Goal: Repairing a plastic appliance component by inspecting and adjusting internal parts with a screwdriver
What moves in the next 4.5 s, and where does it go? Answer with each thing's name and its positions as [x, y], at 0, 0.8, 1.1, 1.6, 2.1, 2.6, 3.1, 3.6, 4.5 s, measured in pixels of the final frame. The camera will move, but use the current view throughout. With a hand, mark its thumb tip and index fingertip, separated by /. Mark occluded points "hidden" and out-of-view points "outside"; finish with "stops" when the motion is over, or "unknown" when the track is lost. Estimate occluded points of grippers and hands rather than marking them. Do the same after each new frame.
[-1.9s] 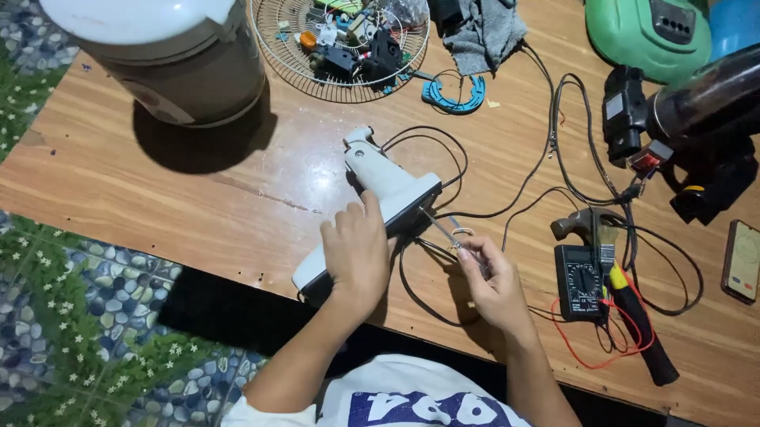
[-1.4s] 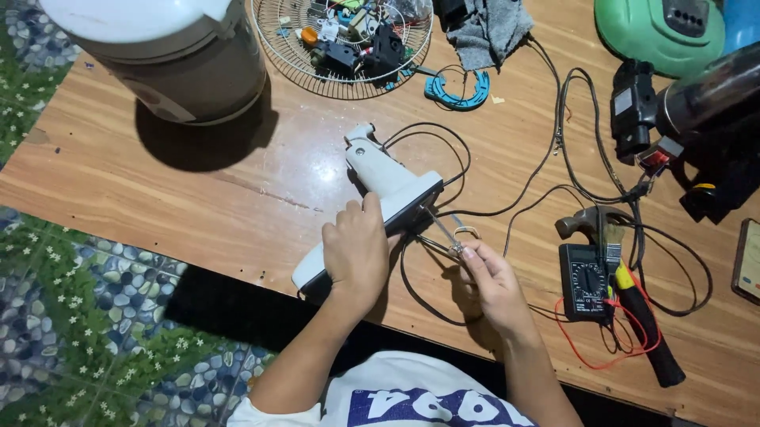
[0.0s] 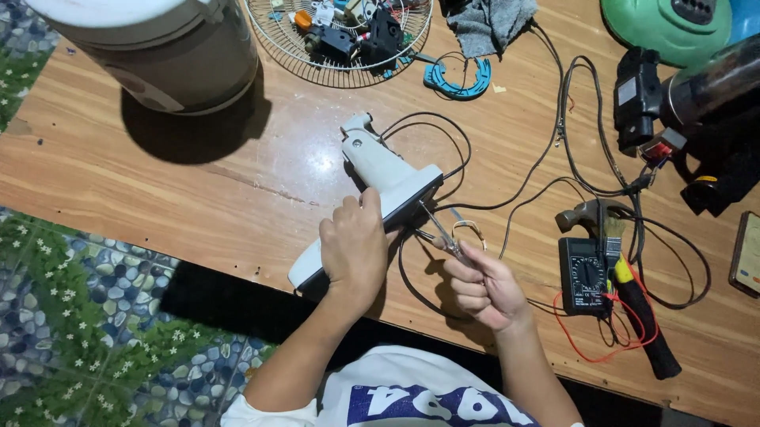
clear-handled screwdriver: [454, 244] [448, 227] [439, 213] [442, 220] [453, 226] [454, 229] [456, 236] [457, 237] [452, 222]
right hand: [463, 244]/[444, 247] [449, 233]/[434, 208] [449, 231]/[434, 206] [446, 218]/[422, 202] [443, 241]/[426, 205] [450, 233]/[452, 228] [465, 246]/[449, 232] [469, 247]/[453, 238] [462, 237]/[443, 209]

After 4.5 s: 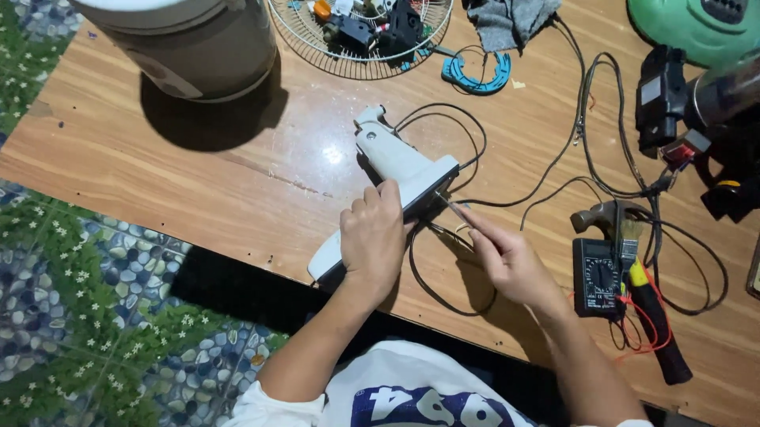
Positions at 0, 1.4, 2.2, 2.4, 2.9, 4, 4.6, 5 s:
clear-handled screwdriver: [464, 219] [452, 205] [444, 197] [453, 210] [457, 221] [471, 232] stops
right hand: [474, 236]/[456, 207] [466, 224]/[449, 202] [461, 221]/[439, 192] [454, 222]/[437, 198] [458, 223]/[441, 212] [475, 244]/[477, 229] [473, 244]/[476, 234] [484, 238]/[473, 233]

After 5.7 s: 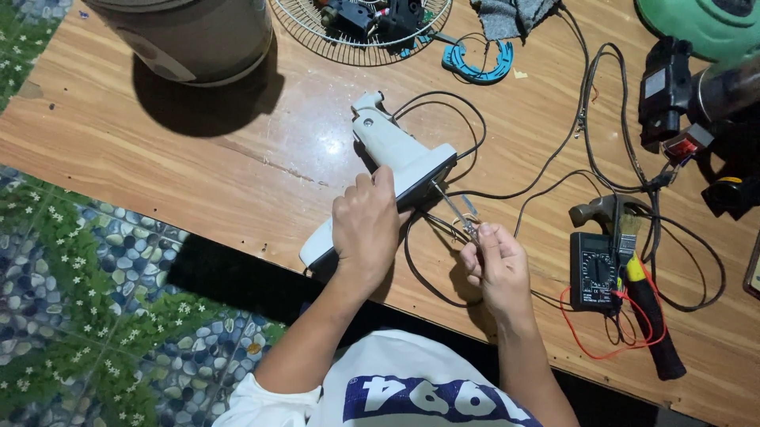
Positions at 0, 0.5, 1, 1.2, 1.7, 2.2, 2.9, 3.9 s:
clear-handled screwdriver: [469, 227] [464, 228] [469, 228] [469, 226] [472, 218] [474, 216] [460, 208] [445, 189]
right hand: [485, 225]/[471, 235] [476, 222]/[464, 234] [483, 225]/[474, 236] [483, 224]/[475, 234] [479, 221]/[476, 224] [471, 223]/[478, 221] [467, 207]/[448, 192] [459, 204]/[445, 181]

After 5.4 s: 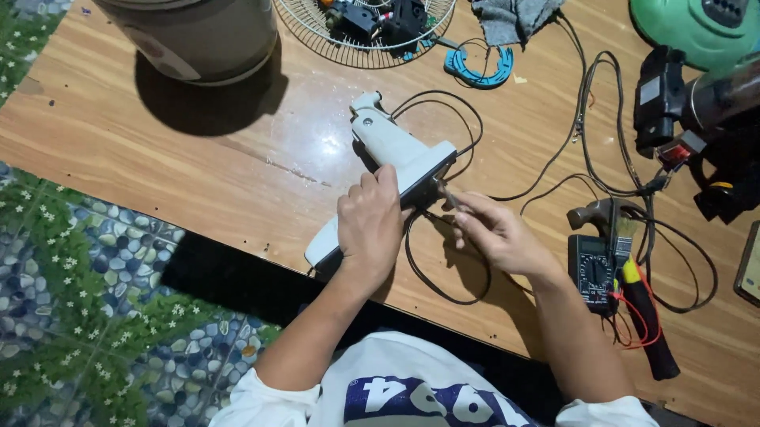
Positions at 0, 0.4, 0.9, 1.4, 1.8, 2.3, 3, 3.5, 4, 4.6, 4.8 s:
clear-handled screwdriver: [457, 206] [463, 218] [466, 222] [468, 222] [471, 222] [471, 220] [475, 216] [452, 194] [458, 202] [439, 181] [451, 201]
right hand: [457, 219]/[438, 201] [466, 230]/[456, 213] [477, 231]/[460, 223] [480, 229]/[461, 222] [483, 227]/[464, 222] [483, 227]/[467, 221] [474, 222]/[477, 213] [469, 223]/[452, 194] [457, 214]/[448, 190] [466, 206]/[440, 181] [454, 199]/[435, 183]

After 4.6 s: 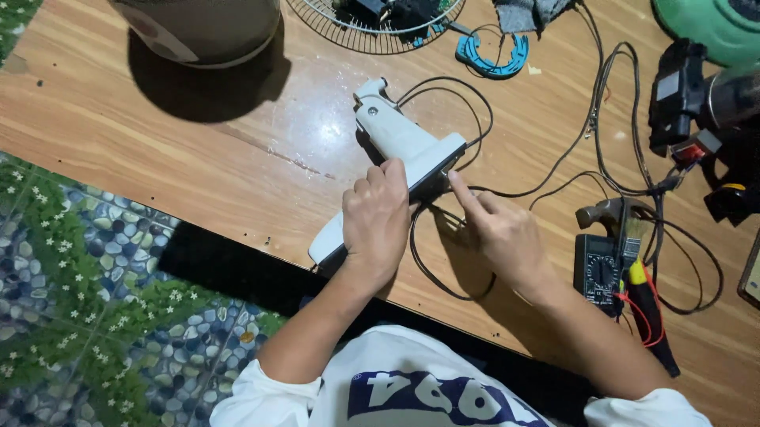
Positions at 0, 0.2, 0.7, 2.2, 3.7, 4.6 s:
clear-handled screwdriver: [449, 178] [460, 198] [464, 200] [481, 224] [479, 222] [484, 215]
right hand: [476, 204]/[450, 178] [463, 196]/[444, 179] [465, 195]/[438, 185] [492, 231]/[470, 222] [495, 220]/[467, 228] [485, 227]/[483, 213]

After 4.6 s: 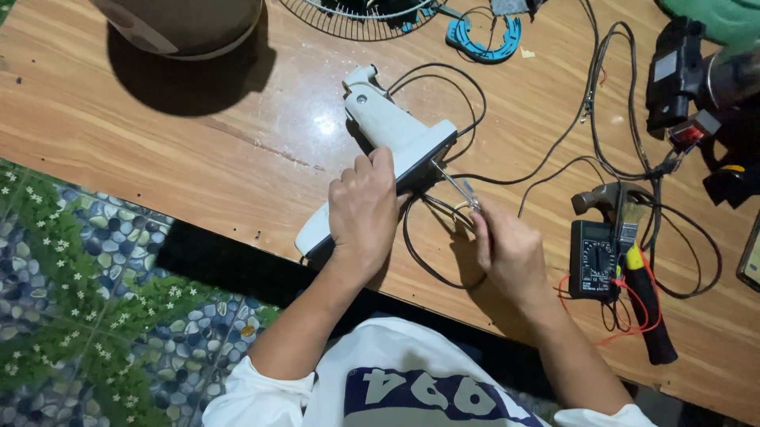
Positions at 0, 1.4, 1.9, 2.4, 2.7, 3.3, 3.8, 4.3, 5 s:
clear-handled screwdriver: [474, 204] [479, 198] [468, 194] [447, 176] [455, 191] [455, 185] [449, 181] [456, 207] [461, 224]
right hand: [476, 216]/[473, 202] [493, 196]/[488, 184] [470, 210]/[465, 190] [470, 208]/[453, 173] [469, 194]/[446, 169] [462, 195]/[448, 163] [466, 201]/[449, 175] [462, 204]/[456, 187] [473, 227]/[450, 226]

